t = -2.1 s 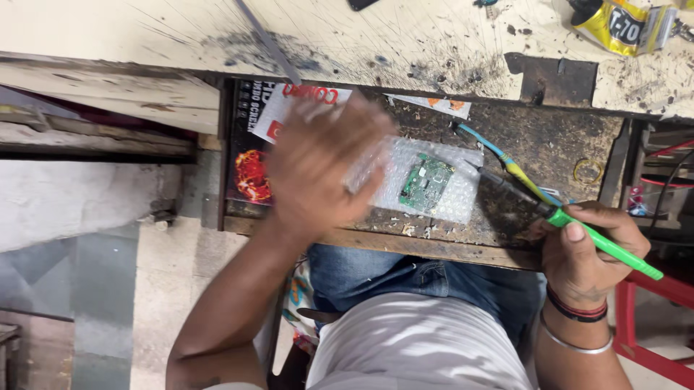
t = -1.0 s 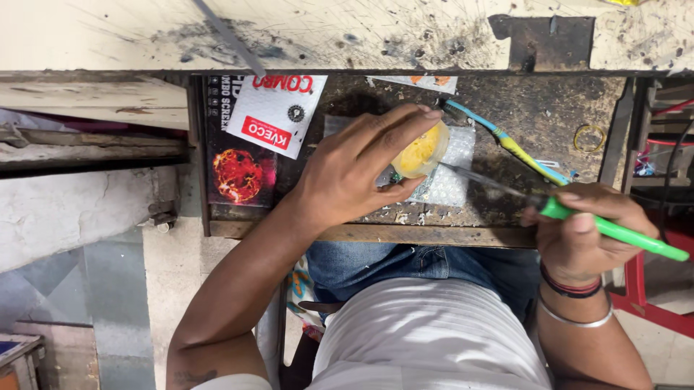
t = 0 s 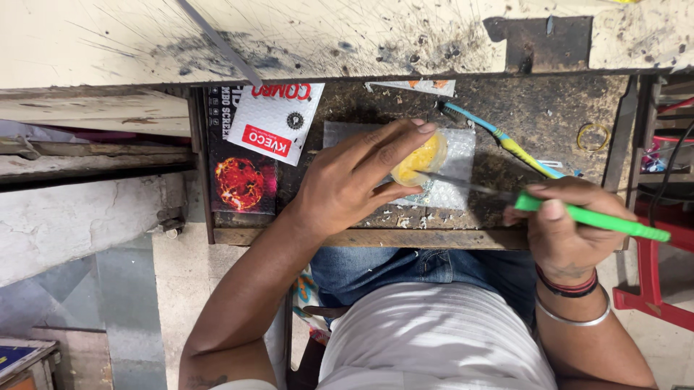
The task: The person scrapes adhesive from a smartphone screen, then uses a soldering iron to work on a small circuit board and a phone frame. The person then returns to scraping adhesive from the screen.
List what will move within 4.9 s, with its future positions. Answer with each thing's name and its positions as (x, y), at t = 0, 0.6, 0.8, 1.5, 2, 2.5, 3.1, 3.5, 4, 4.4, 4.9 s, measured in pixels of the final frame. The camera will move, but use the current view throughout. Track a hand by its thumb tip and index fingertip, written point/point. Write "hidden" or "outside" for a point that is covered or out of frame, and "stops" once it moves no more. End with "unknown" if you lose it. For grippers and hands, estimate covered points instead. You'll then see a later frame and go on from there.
green-handled soldering iron: (537, 205) (568, 206) (567, 210) (607, 228) (631, 233) (591, 228) (560, 226) (560, 225) (533, 214) (512, 210) (508, 221)
round tub of yellow flux: (418, 157) (263, 55) outside (222, 29) stops
blue phone motherboard with long thin arm: hidden outside outside (442, 136) (423, 226) (420, 208) (393, 204) (399, 203) (391, 208) (383, 206) (391, 200)
small green circuit board: (407, 179) (407, 179) (407, 179) (407, 179) (407, 179) hidden hidden hidden hidden (362, 157) hidden
clear bubble wrap pouch: (400, 166) (400, 166) (400, 166) (400, 166) (400, 166) (400, 166) (400, 166) (400, 166) (382, 192) (377, 188) (377, 188)
left hand: (421, 198)/(425, 129) (288, 80)/(226, 29) (262, 12)/outside unknown
right hand: (555, 201)/(545, 197) (607, 211)/(580, 211) (608, 217)/(586, 211) (654, 248)/(618, 235) (688, 277)/(645, 246) (648, 253)/(610, 236) (601, 242)/(573, 233) (599, 239)/(571, 233) (563, 229)/(542, 211) (515, 219)/(519, 198) (507, 223)/(509, 214)

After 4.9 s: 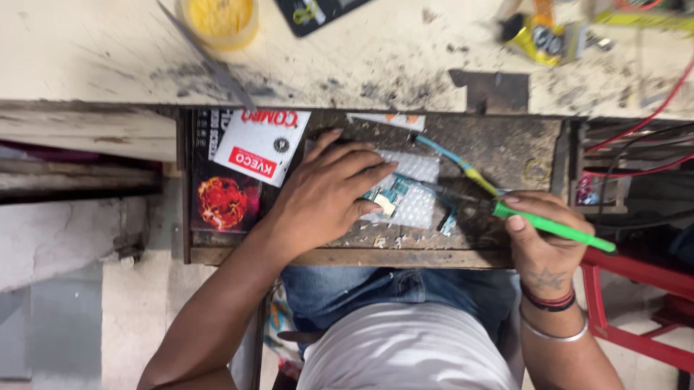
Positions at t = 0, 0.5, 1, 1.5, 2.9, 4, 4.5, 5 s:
green-handled soldering iron: (510, 212) (472, 219) (467, 217) (469, 216) (425, 228) stops
blue phone motherboard with long thin arm: (390, 194) (362, 186) (354, 187) (352, 188) (358, 184) stops
clear bubble wrap pouch: (374, 184) (327, 161) stops
left hand: (376, 213)/(394, 167) (353, 214)/(362, 166) (344, 213)/(354, 169) (344, 215)/(351, 169) (357, 216)/(337, 164) stops
right hand: (510, 214)/(509, 207) (472, 217)/(480, 208) (472, 215)/(479, 214) (481, 216)/(482, 207) (425, 228)/(438, 220) stops

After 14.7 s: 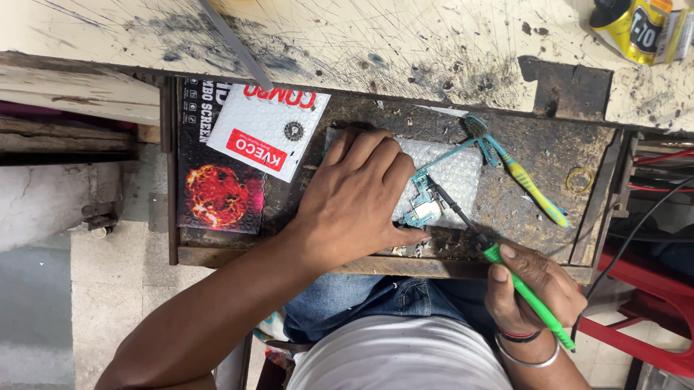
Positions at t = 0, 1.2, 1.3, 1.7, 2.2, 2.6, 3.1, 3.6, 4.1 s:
green-handled soldering iron: (497, 257) (494, 333) (494, 342) (488, 336) (480, 327) (468, 343) (513, 325) (519, 337) (536, 360)
blue phone motherboard with long thin arm: (422, 197) (412, 278) (413, 280) (406, 271) (386, 244) (371, 260) (384, 259) (384, 277) (375, 275)
left hand: (419, 239)/(398, 171) (405, 317)/(401, 251) (404, 314)/(404, 252) (398, 304)/(392, 244) (382, 279)/(370, 220) (365, 301)/(351, 234) (361, 288)/(383, 237) (366, 288)/(389, 242) (344, 274)/(345, 238)
right hand: (499, 259)/(509, 246) (495, 332)/(504, 327) (493, 343)/(502, 339) (489, 339)/(502, 333) (481, 331)/(487, 315) (469, 349)/(479, 329) (523, 344)/(530, 315) (529, 360)/(538, 331) outside/(570, 359)

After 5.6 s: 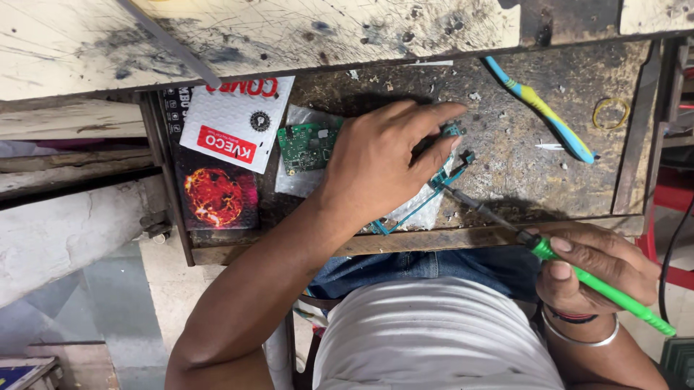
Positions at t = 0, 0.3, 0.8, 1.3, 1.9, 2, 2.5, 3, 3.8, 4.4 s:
green-handled soldering iron: (548, 251) (542, 252) (534, 252) (531, 250) stops
left hand: (456, 144)/(459, 109) (448, 141)/(451, 106) (447, 145)/(441, 123) (449, 143)/(439, 121) (449, 143)/(439, 122) (448, 145)/(438, 123) stops
right hand: (557, 263)/(562, 241) (548, 262)/(554, 243) (541, 257)/(543, 241) (535, 253)/(537, 233) (536, 254)/(538, 235) (536, 253)/(539, 232) (536, 251)/(541, 232) (537, 252)/(542, 233) (539, 250)/(544, 232) (540, 248)/(543, 232)

